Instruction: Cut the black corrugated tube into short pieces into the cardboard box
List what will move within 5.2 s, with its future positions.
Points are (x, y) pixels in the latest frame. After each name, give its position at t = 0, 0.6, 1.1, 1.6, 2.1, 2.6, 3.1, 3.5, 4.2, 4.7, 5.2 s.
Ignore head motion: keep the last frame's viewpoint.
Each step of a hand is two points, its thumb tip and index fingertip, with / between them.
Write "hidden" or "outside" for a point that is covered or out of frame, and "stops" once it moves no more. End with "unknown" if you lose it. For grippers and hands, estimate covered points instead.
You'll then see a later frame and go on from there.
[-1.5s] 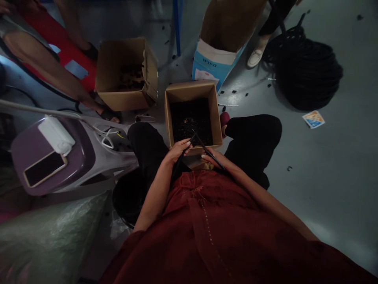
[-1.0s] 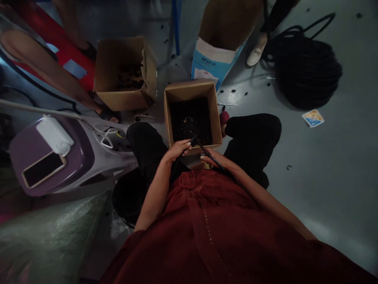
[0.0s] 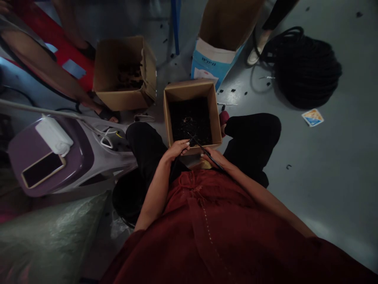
large black scissors: (204, 151) (203, 150) (202, 149) (204, 144) (206, 138) (208, 134) (210, 130) (210, 134) (205, 147) stops
left hand: (191, 143)/(190, 148) (189, 143)/(189, 148) (190, 143)/(189, 148) (190, 143)/(190, 147) (196, 149)/(200, 144) (196, 148)/(199, 143) (200, 144)/(201, 145) (193, 139)/(195, 139) (191, 140)/(192, 136) stops

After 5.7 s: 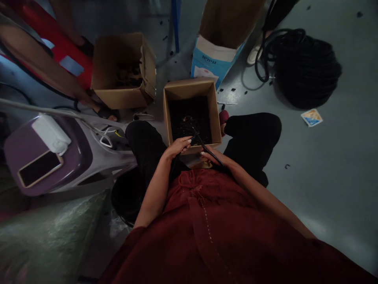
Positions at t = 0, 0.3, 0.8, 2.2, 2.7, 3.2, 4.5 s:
left hand: (192, 141)/(195, 137) (193, 141)/(195, 138) (193, 142)/(195, 138) (191, 140)/(191, 142) (189, 139)/(191, 138) (191, 140)/(193, 137) (194, 143)/(193, 146)

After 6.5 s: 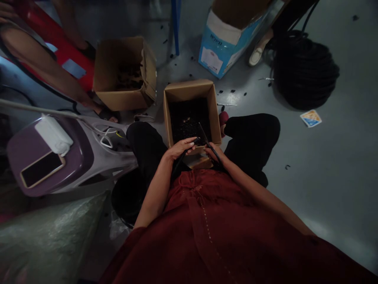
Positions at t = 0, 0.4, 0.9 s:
left hand: (195, 144)/(198, 138) (196, 146)/(199, 140) (202, 152)/(201, 144)

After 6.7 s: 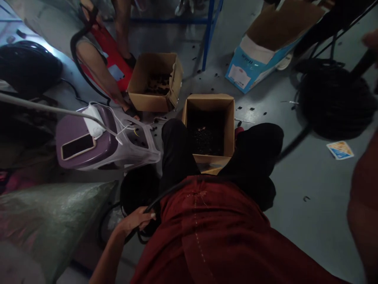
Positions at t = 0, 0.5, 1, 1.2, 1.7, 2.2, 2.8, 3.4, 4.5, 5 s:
large black scissors: hidden hidden (255, 144) (256, 144) (255, 147) (264, 148) (226, 143) (209, 146) (234, 141) (221, 155)
black corrugated tube: (180, 185) (198, 171) (194, 163) (190, 155) (215, 156) (205, 171) (199, 168) (198, 163) (211, 153) (196, 145)
left hand: (157, 213)/(154, 219) (178, 189)/(180, 185) (149, 190)/(149, 188) (143, 194)/(143, 187) (201, 168)/(203, 161) (169, 195)/(173, 192) (180, 150)/(183, 149) (211, 134)/(210, 132) (213, 156)/(214, 153) (198, 148)/(200, 143)

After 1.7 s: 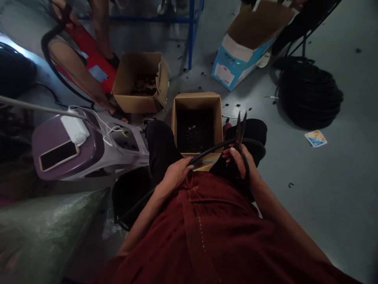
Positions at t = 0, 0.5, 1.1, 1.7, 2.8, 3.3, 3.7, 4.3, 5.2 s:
large black scissors: (239, 142) (247, 142) (213, 140) (197, 144) (219, 137) (210, 152) (209, 156) (207, 156) (205, 154)
black corrugated tube: (204, 154) (195, 169) (188, 166) (187, 162) (200, 151) (186, 144) (185, 145) (187, 146) (189, 148)
left hand: (191, 167)/(192, 159) (161, 197)/(165, 193) (168, 151)/(172, 149) (197, 133)/(197, 130) (201, 154)/(202, 151) (187, 147)/(189, 142) (187, 147)/(188, 142) (189, 148)/(189, 142) (192, 149)/(194, 144)
right hand: (230, 148)/(230, 147) (237, 139)/(237, 141) (202, 150)/(205, 143) (193, 159)/(193, 150) (208, 145)/(211, 137) (206, 159)/(207, 153) (203, 161)/(205, 153) (200, 162)/(202, 153) (203, 159)/(203, 156)

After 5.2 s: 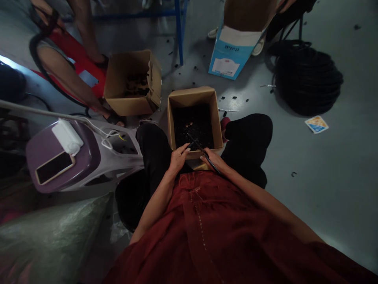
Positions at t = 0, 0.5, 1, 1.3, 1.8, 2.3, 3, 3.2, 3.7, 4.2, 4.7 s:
large black scissors: (204, 152) (203, 152) (206, 148) (203, 150) (203, 156) (204, 157) (203, 156) (204, 157) (204, 156) (202, 150) (203, 142)
left hand: (189, 149)/(191, 143) (189, 148)/(190, 143) (188, 147)/(188, 143) (184, 145)/(184, 142) (186, 146)/(186, 144) (189, 148)/(190, 146) (189, 149)/(190, 145) (190, 149)/(192, 146) (190, 149)/(192, 146) (190, 150)/(192, 146) (194, 157)/(196, 145)
right hand: (202, 158)/(201, 155) (202, 157)/(202, 155) (202, 153)/(203, 151) (200, 155)/(200, 150) (198, 159)/(199, 153) (198, 160)/(199, 153) (198, 160)/(196, 153) (198, 161)/(198, 153) (200, 159)/(199, 155) (200, 156)/(201, 155) (196, 150)/(199, 145)

